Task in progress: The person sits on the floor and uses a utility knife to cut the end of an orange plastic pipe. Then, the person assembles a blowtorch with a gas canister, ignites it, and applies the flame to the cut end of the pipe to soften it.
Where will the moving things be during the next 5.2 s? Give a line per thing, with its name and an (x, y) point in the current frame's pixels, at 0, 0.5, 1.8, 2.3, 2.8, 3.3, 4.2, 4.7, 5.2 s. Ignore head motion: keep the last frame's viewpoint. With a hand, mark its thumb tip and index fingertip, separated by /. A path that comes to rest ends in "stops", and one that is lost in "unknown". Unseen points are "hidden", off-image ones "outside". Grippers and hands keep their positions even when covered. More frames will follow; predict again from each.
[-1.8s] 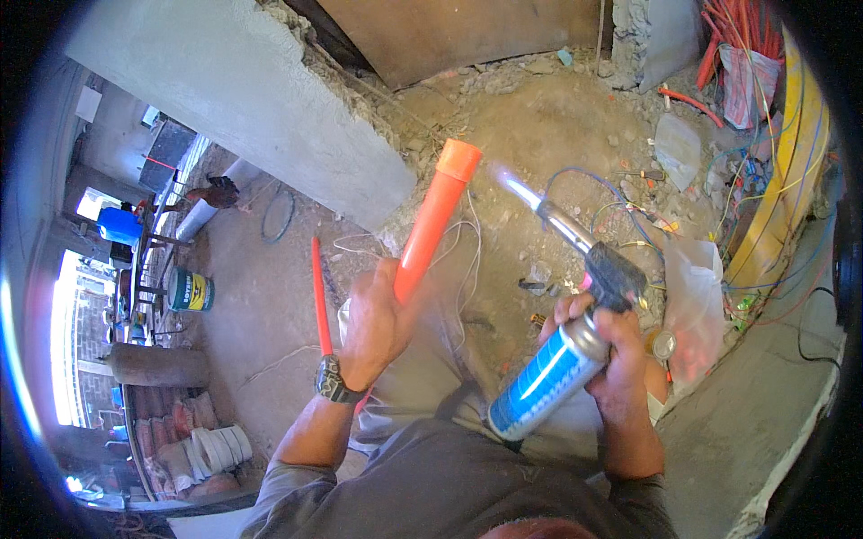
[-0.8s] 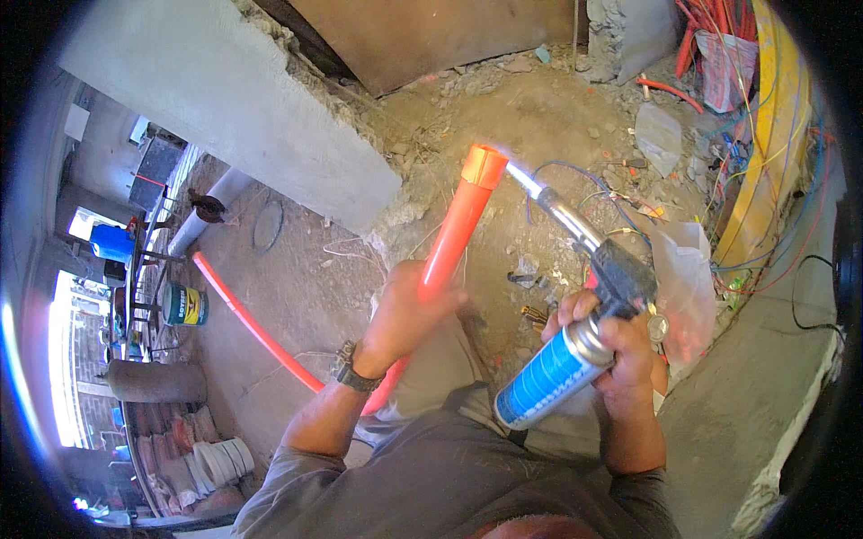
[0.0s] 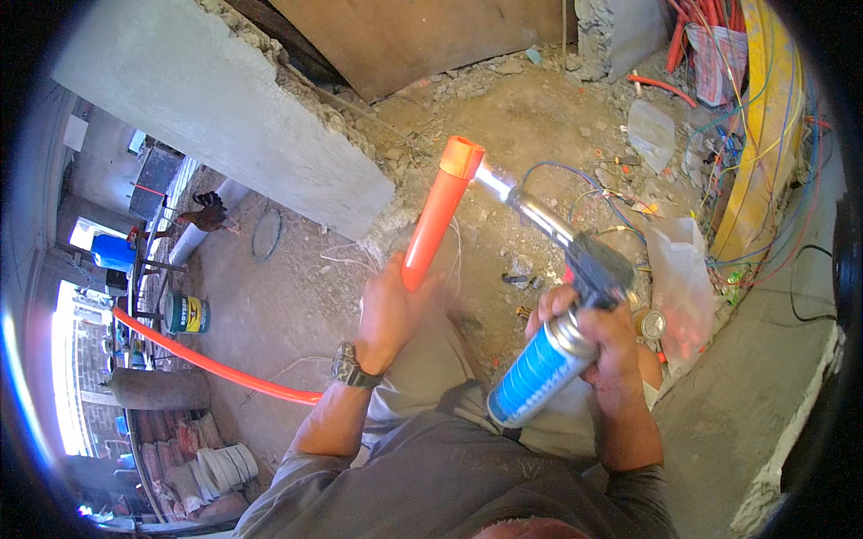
bent orange plastic pipe: (426, 241) (427, 240) (424, 247) (420, 244) (409, 238) (406, 243) (388, 252) (366, 250) (306, 302)
blowtorch with blue gas canister: (566, 341) (574, 348) (560, 355) (554, 335) (554, 351) (571, 324) (578, 345) (575, 355) (564, 323)
left hand: (438, 275)/(411, 263) (431, 274)/(411, 274) (426, 277)/(407, 274) (427, 275)/(402, 268) (416, 272)/(399, 270) (411, 263)/(388, 264) (389, 265)/(371, 258) (377, 265)/(359, 266) (342, 340)/(326, 351)
right hand: (580, 326)/(560, 303) (587, 338)/(563, 318) (576, 348)/(551, 324) (574, 316)/(546, 305) (579, 347)/(546, 326) (596, 300)/(565, 288) (608, 328)/(570, 314) (604, 341)/(559, 330) (591, 298)/(556, 297)

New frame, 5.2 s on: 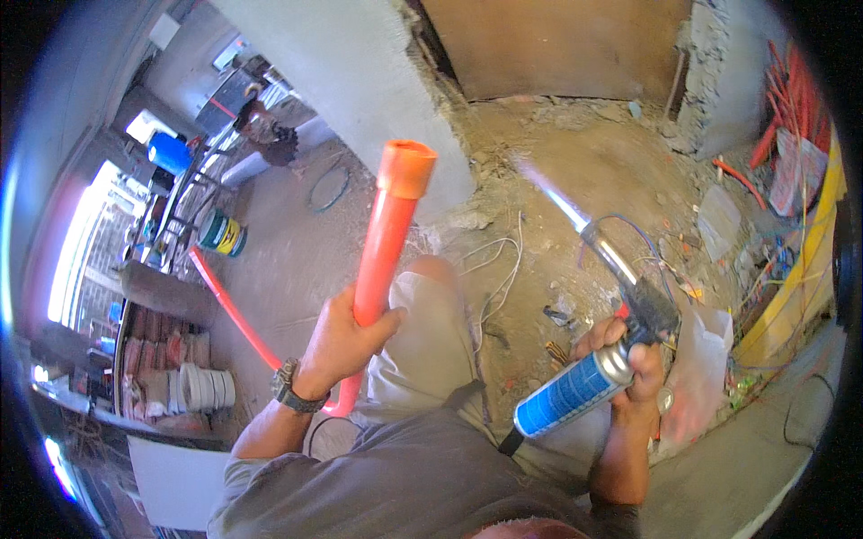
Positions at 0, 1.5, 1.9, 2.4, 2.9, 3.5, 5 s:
bent orange plastic pipe: (379, 267) (415, 114) (430, 113) (449, 183) (467, 228) (475, 238) (492, 216)
blowtorch with blue gas canister: (610, 367) (574, 382) (579, 356) (597, 369) (622, 405) (634, 419) (596, 373)
left hand: (401, 314)/(380, 319) (401, 173)/(369, 159) (411, 169)/(378, 153) (454, 228)/(421, 198) (481, 267)/(460, 249) (490, 288)/(479, 283) (469, 230)/(463, 214)
right hand: (640, 352)/(609, 342) (611, 370)/(572, 338) (618, 352)/(585, 325) (631, 356)/(594, 342) (659, 392)/(622, 367) (676, 416)/(647, 376) (627, 353)/(596, 345)

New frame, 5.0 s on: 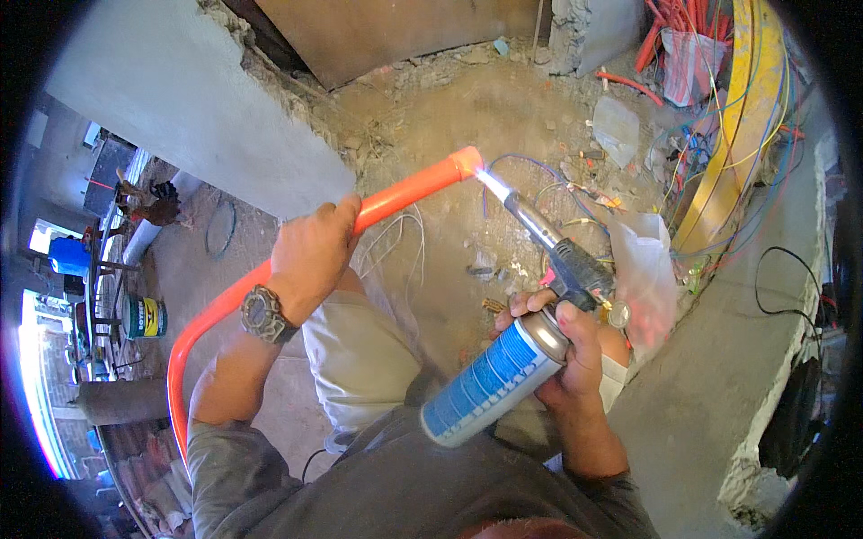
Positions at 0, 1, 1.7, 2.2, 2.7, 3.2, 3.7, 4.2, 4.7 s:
bent orange plastic pipe: (375, 208) (384, 185) (384, 203) (373, 215) (358, 260) (348, 240) (320, 236) (338, 241) (388, 254)
blowtorch with blue gas canister: (541, 337) (521, 329) (528, 355) (517, 372) (529, 361) (498, 375) (502, 338) (499, 360) (508, 361)
left hand: (357, 232)/(345, 217) (376, 211)/(362, 187) (388, 234)/(373, 206) (375, 250)/(368, 219) (362, 282)/(355, 259) (358, 263)/(347, 244) (345, 253)/(350, 197) (380, 258)/(366, 203) (399, 268)/(384, 253)
right hand: (567, 306)/(530, 308) (546, 305)/(513, 301) (562, 335)/(521, 317) (550, 364)/(514, 340) (553, 350)/(529, 326) (510, 384)/(502, 342) (510, 333)/(512, 298) (504, 356)/(507, 324) (514, 338)/(516, 322)

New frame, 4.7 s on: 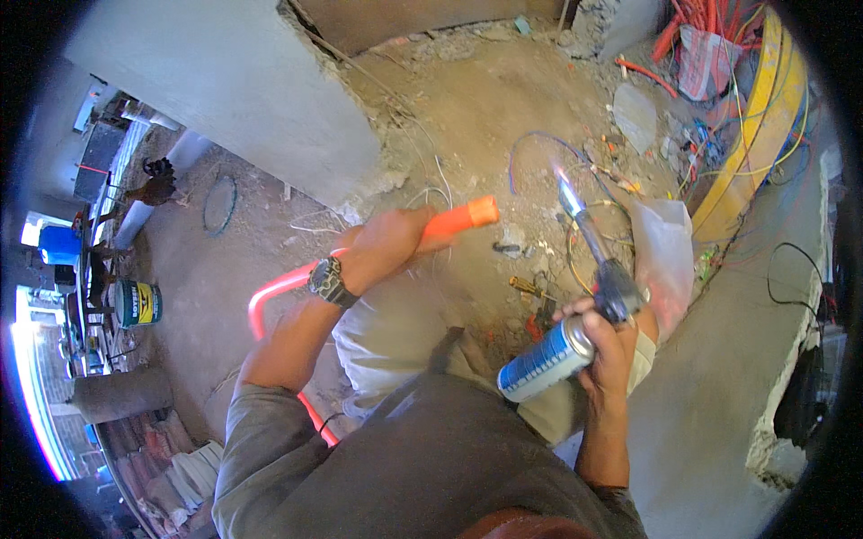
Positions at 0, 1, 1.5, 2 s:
bent orange plastic pipe: (436, 228) (300, 278) (299, 282) (298, 270)
blowtorch with blue gas canister: (577, 340) (539, 332) (535, 318) (549, 346)
left hand: (450, 242)/(429, 226) (445, 216)/(419, 204) (451, 221)/(421, 208) (443, 216)/(418, 199)
right hand: (586, 316)/(582, 300) (549, 307)/(539, 283) (537, 293)/(530, 281) (557, 336)/(551, 302)

